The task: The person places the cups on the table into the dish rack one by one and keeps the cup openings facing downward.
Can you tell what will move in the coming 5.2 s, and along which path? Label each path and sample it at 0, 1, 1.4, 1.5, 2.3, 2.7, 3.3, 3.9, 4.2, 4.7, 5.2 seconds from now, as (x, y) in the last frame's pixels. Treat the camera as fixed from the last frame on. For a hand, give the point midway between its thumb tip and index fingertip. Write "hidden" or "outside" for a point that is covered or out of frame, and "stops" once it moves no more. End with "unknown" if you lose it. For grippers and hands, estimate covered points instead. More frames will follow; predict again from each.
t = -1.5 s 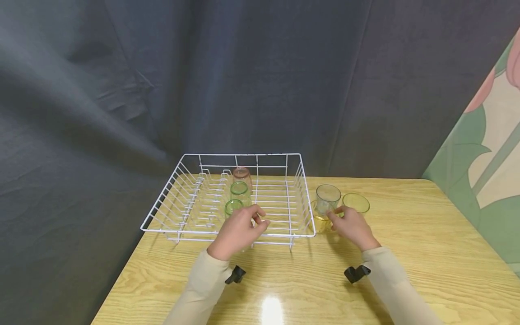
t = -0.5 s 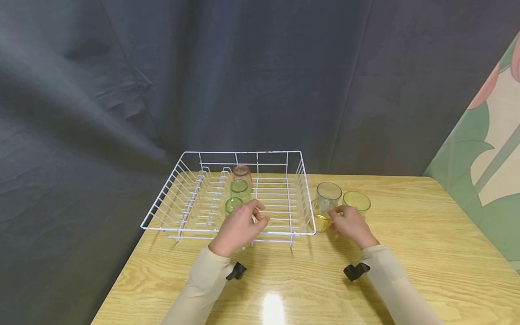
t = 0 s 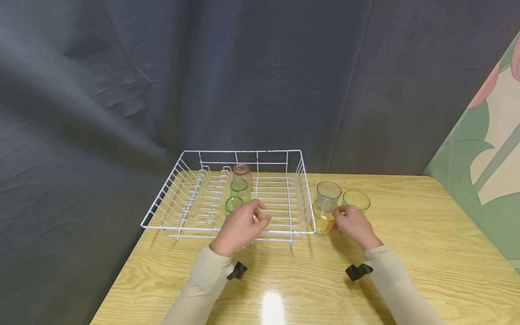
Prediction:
amber yellow glass cup: (324, 217) (324, 195) (307, 209) (303, 213) (299, 220) (297, 221) (292, 219) (293, 218) (293, 220) (291, 218) (287, 199)
left hand: (274, 214) (278, 211) (285, 214) (287, 216) (289, 218) (289, 220) (289, 219) (292, 222) (293, 219) (295, 207) (291, 192)
right hand: (339, 212) (341, 193) (322, 204) (317, 207) (318, 202) (313, 205) (307, 211) (307, 212) (305, 216) (304, 215) (310, 211)

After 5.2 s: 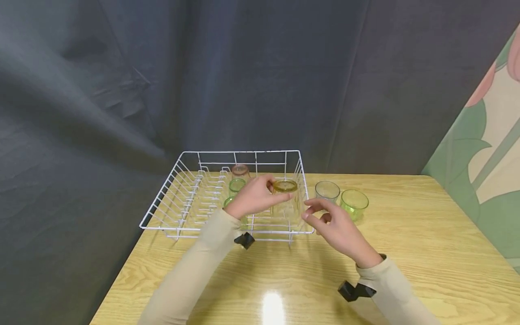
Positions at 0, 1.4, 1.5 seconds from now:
amber yellow glass cup: (285, 199) (265, 178) hidden
left hand: (289, 192) (270, 178) unknown
right hand: (308, 210) (303, 224) unknown

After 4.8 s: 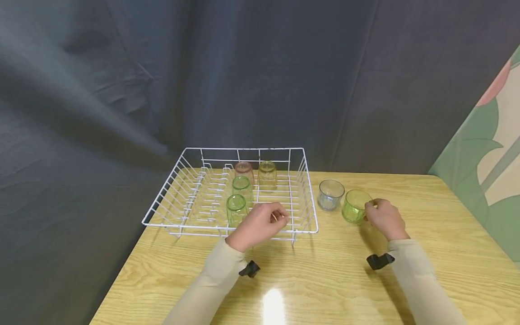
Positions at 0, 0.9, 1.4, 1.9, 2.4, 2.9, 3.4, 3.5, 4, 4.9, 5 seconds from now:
green glass cup: (357, 206) (342, 204) (317, 212) (305, 214) (301, 215) (303, 214) (300, 214) (300, 214) (301, 215) (299, 219) (299, 219)
left hand: (293, 220) (296, 222) (301, 220) (296, 216) (293, 215) (293, 217) (296, 217) (296, 217) (300, 219) (300, 212) (299, 211)
right hand: (374, 205) (360, 200) (334, 205) (323, 208) (320, 205) (322, 201) (317, 206) (317, 207) (317, 205) (311, 210) (310, 210)

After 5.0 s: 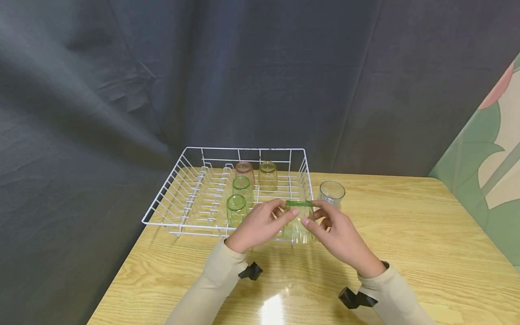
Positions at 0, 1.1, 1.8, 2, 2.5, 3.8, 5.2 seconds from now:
green glass cup: (299, 220) (299, 216) (285, 196) (279, 192) (271, 192) (267, 192) (266, 187)
left hand: (300, 212) (304, 208) (291, 190) (285, 189) (278, 187) (272, 187) (281, 210)
right hand: (311, 211) (308, 215) (311, 211) (311, 211) (310, 213) (307, 218) (338, 198)

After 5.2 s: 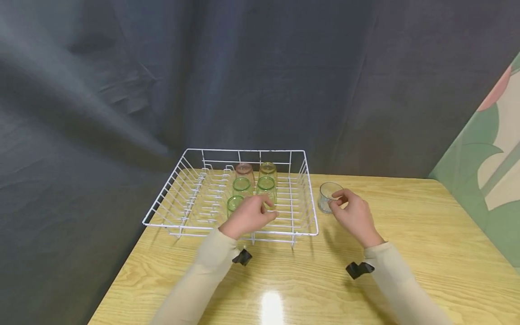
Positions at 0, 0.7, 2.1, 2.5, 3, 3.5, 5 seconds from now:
blue-gray glass cup: (329, 197) (330, 198) (334, 195) (331, 191) (311, 203) (302, 207) (298, 209)
left hand: (282, 211) (283, 214) (283, 209) (289, 207) (297, 206) (292, 207) (293, 212)
right hand: (338, 199) (347, 196) (350, 193) (346, 189) (327, 199) (317, 202) (313, 201)

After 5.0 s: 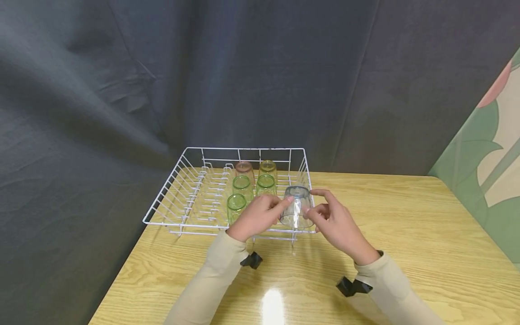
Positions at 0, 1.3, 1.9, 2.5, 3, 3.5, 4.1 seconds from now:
blue-gray glass cup: (297, 208) (298, 212) (299, 213) (295, 210) (279, 201) (269, 206) hidden
left hand: (292, 210) (298, 204) (299, 204) (302, 199) (285, 195) (274, 206) unknown

